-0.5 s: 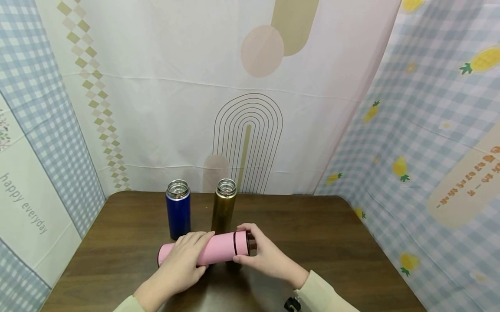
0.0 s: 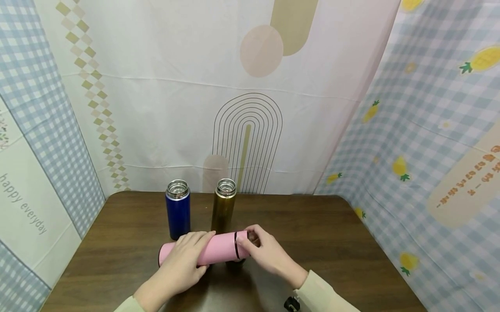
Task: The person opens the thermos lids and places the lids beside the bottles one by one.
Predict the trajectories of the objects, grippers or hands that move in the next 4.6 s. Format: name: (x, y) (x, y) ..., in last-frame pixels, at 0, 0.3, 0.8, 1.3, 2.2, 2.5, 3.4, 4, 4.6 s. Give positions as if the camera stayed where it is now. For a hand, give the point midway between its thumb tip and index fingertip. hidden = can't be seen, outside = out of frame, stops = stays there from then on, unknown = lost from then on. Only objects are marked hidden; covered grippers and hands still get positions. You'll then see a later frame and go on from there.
right hand: (242, 236) (242, 239) (239, 239) (242, 240) (245, 236) (243, 237) (240, 241) (238, 243) (239, 246)

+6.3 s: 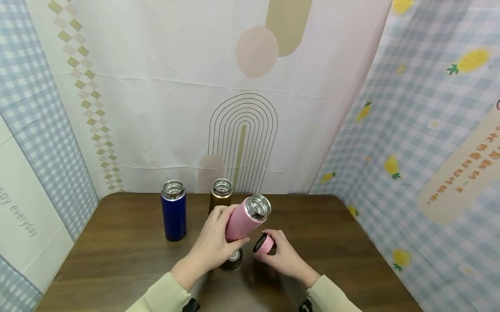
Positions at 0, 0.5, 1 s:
pink thermos bottle: (244, 220) (255, 211) (256, 213)
left hand: (246, 223) (259, 208) (257, 209)

